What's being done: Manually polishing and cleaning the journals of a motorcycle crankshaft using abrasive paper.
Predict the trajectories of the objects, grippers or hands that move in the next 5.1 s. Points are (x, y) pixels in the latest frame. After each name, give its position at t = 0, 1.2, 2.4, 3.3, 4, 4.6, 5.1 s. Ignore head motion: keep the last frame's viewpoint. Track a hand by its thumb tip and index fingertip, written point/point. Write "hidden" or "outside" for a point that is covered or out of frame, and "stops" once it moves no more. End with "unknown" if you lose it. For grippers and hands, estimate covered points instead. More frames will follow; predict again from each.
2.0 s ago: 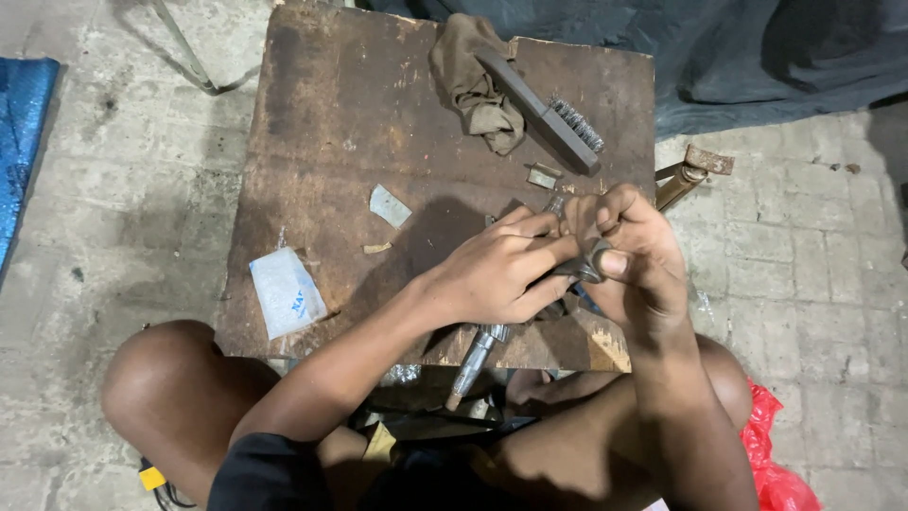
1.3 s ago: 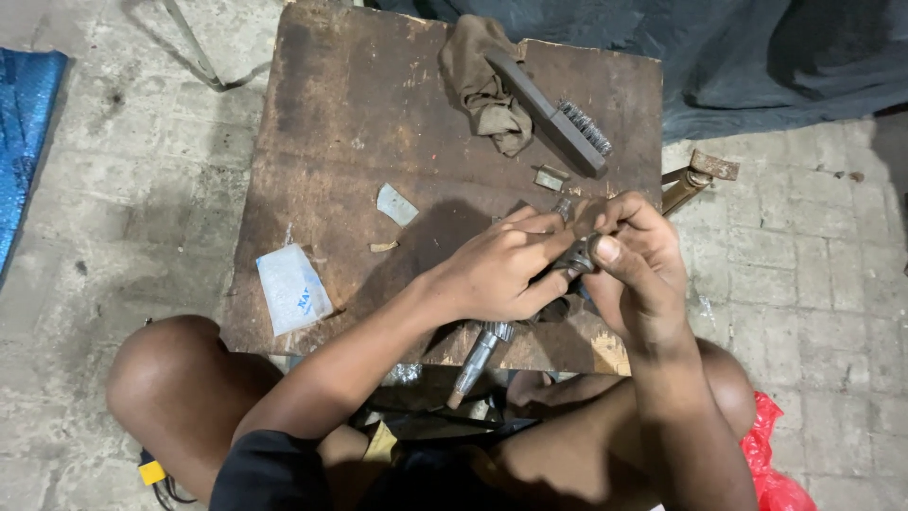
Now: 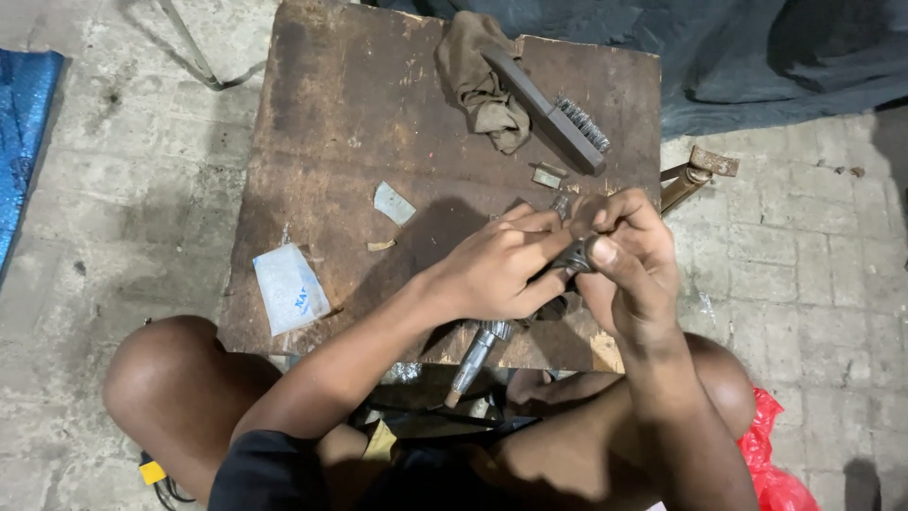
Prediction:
small piece of dark abrasive paper: (590, 247) (589, 250) (594, 250) (592, 248) (581, 236) (600, 229) (597, 232)
left hand: (566, 270)/(570, 251) (561, 267)/(577, 227) (566, 271)/(582, 230) (567, 273)/(576, 247) (565, 256)/(564, 247) (565, 265)/(581, 221) (562, 268)/(577, 220)
right hand: (600, 255)/(605, 227) (593, 255)/(604, 236) (600, 257)/(618, 222) (599, 255)/(618, 207) (576, 246)/(588, 232) (604, 239)/(600, 242) (598, 240)/(602, 243)

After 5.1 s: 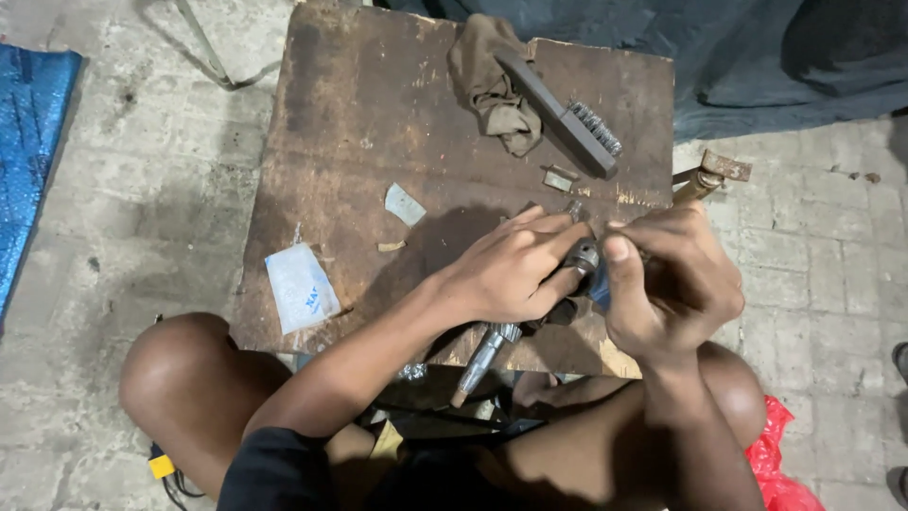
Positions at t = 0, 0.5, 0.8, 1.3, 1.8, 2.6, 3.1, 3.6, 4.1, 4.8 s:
steel motorcycle crankshaft with connecting rod: (533, 291) (535, 294) (533, 295) (533, 294) (534, 297) (563, 296) (526, 285) (544, 311) (536, 287) (514, 290)
small piece of dark abrasive paper: (607, 236) (608, 241) (598, 253) (603, 247) (602, 255) (672, 242) (668, 246) (634, 260) (647, 234) (562, 263)
left hand: (570, 271)/(587, 224) (572, 274)/(590, 230) (570, 276)/(587, 229) (571, 273)/(588, 228) (571, 279)/(586, 228) (579, 268)/(573, 239) (540, 200)/(527, 242) (636, 325)/(592, 318) (612, 287)/(574, 278) (521, 269)/(541, 247)
right hand: (608, 244)/(611, 247) (607, 247)/(613, 249) (605, 251)/(609, 254) (608, 246)/(612, 248) (614, 245)/(618, 250) (678, 236)/(684, 231) (675, 237)/(677, 235) (640, 253)/(642, 248) (646, 232)/(649, 227) (565, 259)/(567, 260)

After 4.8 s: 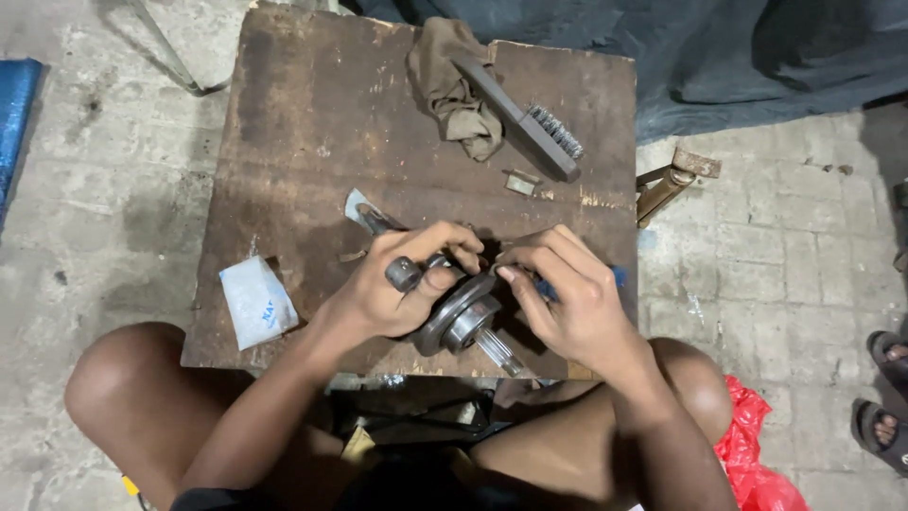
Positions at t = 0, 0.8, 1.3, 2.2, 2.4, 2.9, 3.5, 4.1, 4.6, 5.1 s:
left hand: (445, 275)/(480, 249) (460, 255)/(465, 262) (459, 252)/(478, 267) (473, 266)/(475, 260) (470, 260)/(474, 259) (471, 252)/(469, 254) (475, 249)/(474, 254) stops
right hand: (505, 261)/(508, 262) (510, 264)/(512, 264) (507, 267)/(504, 273) (493, 273)/(493, 275) (497, 272)/(492, 278) (512, 253)/(496, 261) (505, 257)/(497, 264) (497, 269)/(497, 270) (498, 271)/(501, 278) (490, 273)/(496, 280)

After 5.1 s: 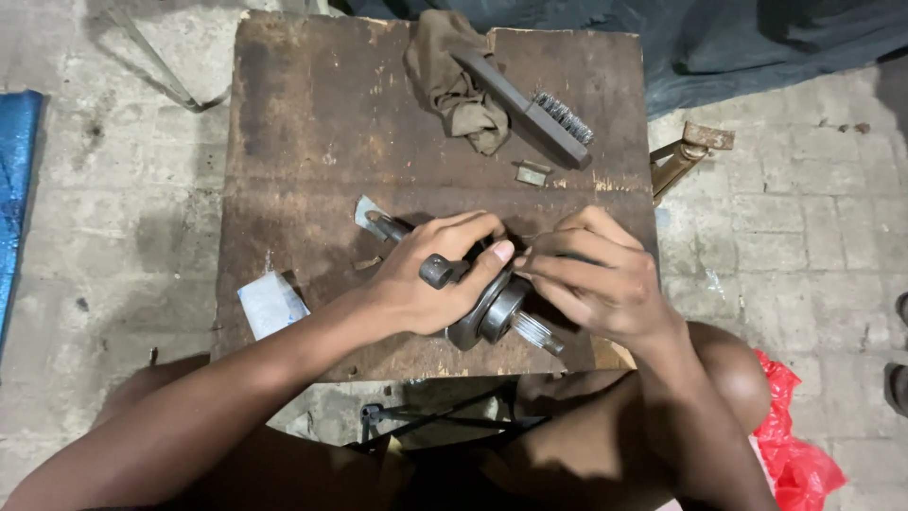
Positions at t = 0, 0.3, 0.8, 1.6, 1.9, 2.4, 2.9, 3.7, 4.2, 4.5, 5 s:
right hand: (516, 276)/(523, 283) (523, 272)/(527, 281) (516, 279)/(511, 281) (485, 300)/(505, 286) (486, 297)/(504, 289) (482, 302)/(508, 277) (505, 278)/(532, 258) (521, 258)/(524, 262) (514, 265)/(522, 266) (517, 265)/(525, 268) (516, 272)/(521, 274)

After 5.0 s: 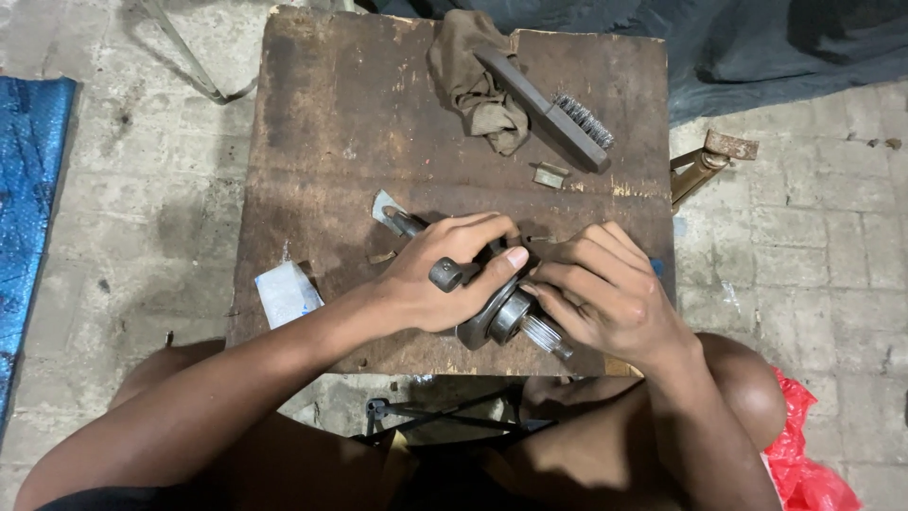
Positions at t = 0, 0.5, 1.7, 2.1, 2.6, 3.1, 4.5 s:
small piece of dark abrasive paper: (528, 280) (532, 272) (534, 268) (542, 263) (511, 294) (516, 296) (501, 317)
left hand: (519, 251)/(513, 255) (518, 253)/(511, 261) (517, 248)/(515, 258) (518, 250)/(515, 261) (521, 251)/(515, 256) (525, 250)/(515, 263) (534, 230)/(510, 264)
right hand: (533, 275)/(538, 277) (537, 271)/(538, 275) (541, 267)/(545, 281) (548, 262)/(555, 275) (532, 299)/(527, 302) (522, 301)/(524, 311) (501, 314)/(517, 332)

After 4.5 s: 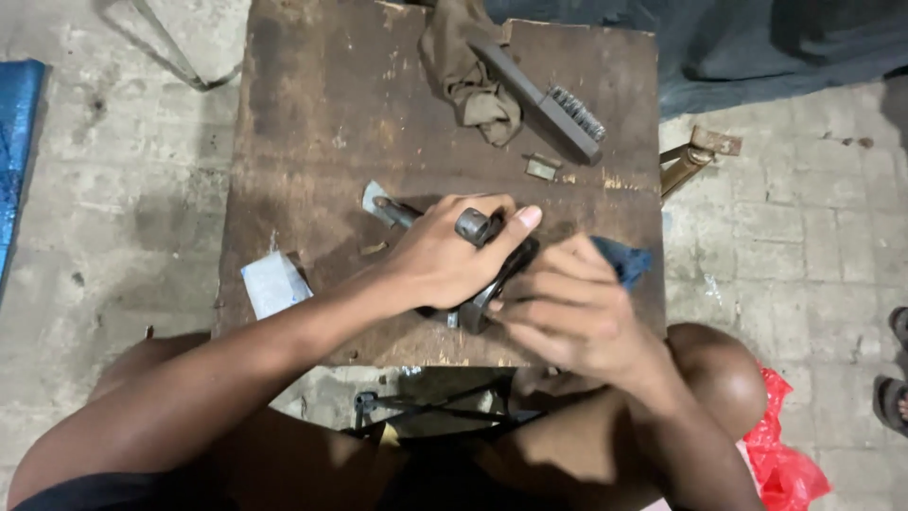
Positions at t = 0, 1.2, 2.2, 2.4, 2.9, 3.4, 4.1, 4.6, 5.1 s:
steel motorcycle crankshaft with connecting rod: (472, 270) (469, 268) (469, 268) (466, 268) (470, 267) (474, 263) (484, 251) (491, 244) (494, 244)
small piece of dark abrasive paper: (495, 304) (488, 306) (491, 300) (492, 299) (517, 257) (524, 242) (537, 252) (528, 247) (526, 246)
left hand: (528, 216)/(504, 251) (538, 202)/(505, 249) (534, 199)/(504, 240) (538, 204)/(507, 240) (544, 208)/(516, 179) (516, 239)/(467, 202) (460, 306)/(499, 212) (465, 299)/(501, 202) (467, 295)/(501, 200)
right hand: (496, 300)/(511, 318) (492, 293)/(503, 307) (504, 279)/(518, 287) (498, 288)/(510, 295) (520, 261)/(523, 262) (524, 239)/(534, 235) (537, 260)/(547, 239) (526, 256)/(541, 223) (518, 260)/(519, 228)

